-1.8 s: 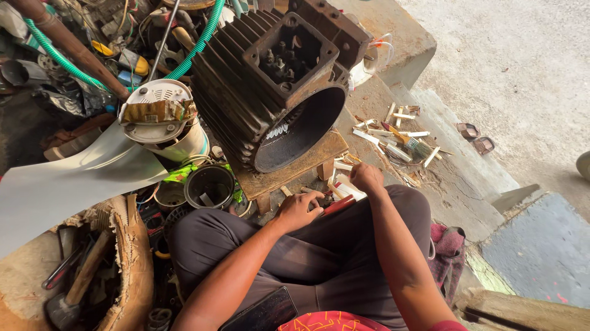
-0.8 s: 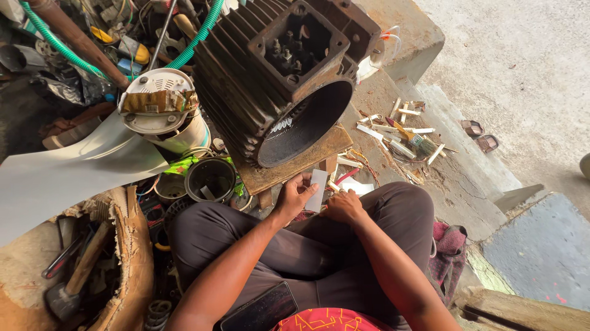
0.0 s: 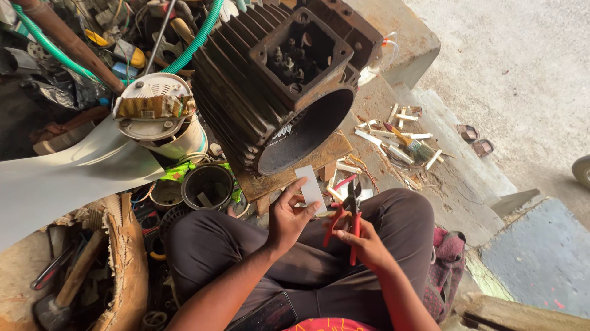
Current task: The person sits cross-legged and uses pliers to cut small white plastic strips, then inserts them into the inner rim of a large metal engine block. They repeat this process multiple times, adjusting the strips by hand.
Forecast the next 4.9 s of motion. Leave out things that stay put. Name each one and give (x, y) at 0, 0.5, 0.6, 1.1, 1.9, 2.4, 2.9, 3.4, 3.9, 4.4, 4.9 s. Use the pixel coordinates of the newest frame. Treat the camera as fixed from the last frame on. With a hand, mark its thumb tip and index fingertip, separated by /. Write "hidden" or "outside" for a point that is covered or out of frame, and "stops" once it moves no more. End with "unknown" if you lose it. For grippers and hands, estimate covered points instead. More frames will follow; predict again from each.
red-handled pliers: (348, 219) (333, 233) stops
left hand: (316, 205)/(306, 180) (315, 202)/(300, 173) (316, 202)/(302, 172) (317, 203)/(303, 173) (319, 203)/(303, 171) (320, 205)/(306, 174) (323, 209)/(309, 177) (326, 215)/(315, 181) stops
right hand: (337, 233)/(332, 218) (326, 255)/(331, 227) stops

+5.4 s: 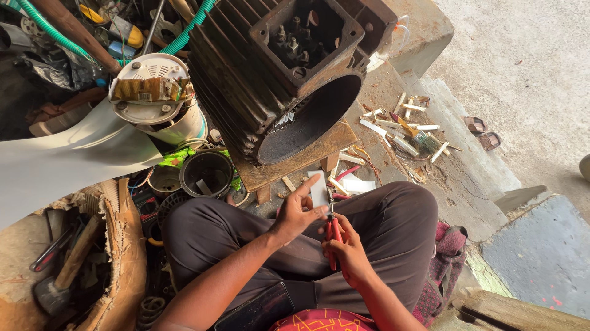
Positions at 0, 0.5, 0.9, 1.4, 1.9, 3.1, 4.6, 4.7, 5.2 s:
small white plastic strip: (318, 189) (320, 193) (321, 195) (323, 198) (323, 201) (313, 189) (305, 197) stops
red-handled pliers: (333, 228) (334, 229) (334, 228) (334, 228) (334, 229) (316, 236) (326, 225) stops
left hand: (326, 209)/(317, 176) (328, 211)/(321, 178) (329, 213)/(322, 180) (329, 215)/(323, 183) (330, 217)/(324, 185) (323, 209)/(302, 165) (304, 193)/(309, 192) stops
right hand: (326, 245)/(325, 215) (325, 245)/(326, 217) (325, 243)/(326, 216) (325, 243)/(326, 218) (324, 242)/(326, 218) (315, 245)/(322, 216) (325, 233)/(334, 204) stops

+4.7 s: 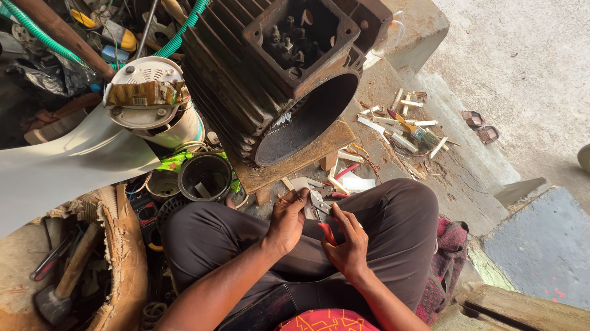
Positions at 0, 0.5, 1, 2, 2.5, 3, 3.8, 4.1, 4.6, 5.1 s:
small white plastic strip: (305, 197) (307, 199) (306, 197) (308, 194) (307, 204) (308, 205) (310, 205) (312, 212) (306, 204) (309, 209)

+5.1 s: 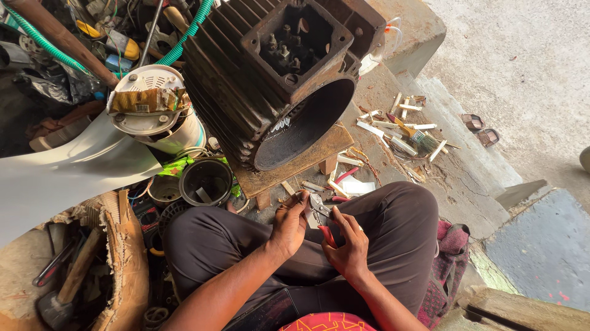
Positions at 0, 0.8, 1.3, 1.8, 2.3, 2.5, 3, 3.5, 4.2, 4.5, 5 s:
small white plastic strip: (310, 213) (304, 189) (304, 187) (300, 184) (302, 181) (303, 181) (303, 181) (302, 182) (305, 185) (304, 186) (302, 182)
left hand: (303, 197)/(306, 194) (316, 212)/(316, 202) (314, 204)/(288, 179) (310, 198)/(308, 192) (313, 197)/(311, 189) (314, 195)/(312, 186) (314, 196)/(312, 185) (314, 197)/(312, 189) (315, 201)/(314, 191) (316, 202)/(314, 190) (310, 194)/(313, 187)
right hand: (325, 232)/(334, 206) (329, 241)/(332, 207) (331, 253)/(332, 215) (331, 254)/(328, 218) (330, 252)/(327, 219) (329, 253)/(327, 220) (328, 253)/(327, 220) (328, 252)/(327, 221) (328, 252)/(326, 221) (327, 252)/(327, 221) (321, 252)/(327, 219)

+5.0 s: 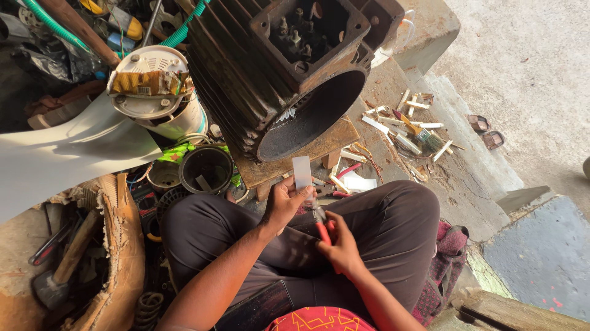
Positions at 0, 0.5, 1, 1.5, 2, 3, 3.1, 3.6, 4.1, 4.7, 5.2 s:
small white plastic strip: (302, 175) (318, 184) (313, 203) (331, 203) (305, 187) (317, 203) (316, 204) (317, 203) (312, 208) (312, 202) (314, 199)
red-handled pliers: (324, 230) (311, 237) stops
left hand: (310, 188)/(313, 180) (318, 195)/(314, 183) (320, 208)/(317, 204) (319, 205)/(323, 187) (302, 180)/(304, 180) (306, 184)/(309, 177) stops
right hand: (318, 245)/(326, 213) (310, 237)/(329, 203) (324, 215)/(323, 197) (323, 214)/(328, 188) (307, 196)/(311, 177) (322, 184)/(317, 177) (321, 187)/(317, 182) (316, 188)/(315, 180) (318, 189)/(317, 184) (318, 184)/(314, 177) (319, 179)/(317, 174)

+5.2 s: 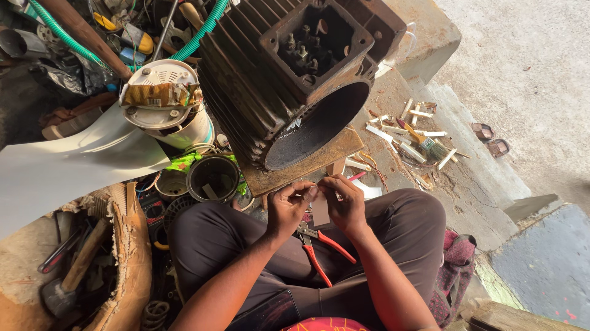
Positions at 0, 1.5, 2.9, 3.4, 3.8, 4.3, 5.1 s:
small white plastic strip: (319, 208) (316, 204) (328, 154) (323, 155) (325, 151) (324, 155) (329, 146)
red-handled pliers: (318, 246) (318, 246) (378, 225) (399, 159) (401, 162) (390, 156) (390, 140)
left hand: (315, 191)/(316, 187) (316, 191)/(314, 187) (329, 169)/(333, 156) (341, 183)/(342, 160) (351, 185)/(351, 153) (336, 190)/(334, 159) (333, 177)/(335, 152)
right hand: (324, 188)/(321, 182) (323, 188)/(325, 189) (339, 231)/(335, 213) (363, 164)/(356, 153) (372, 162)/(365, 154) (353, 166)/(346, 155) (356, 153)/(343, 148)

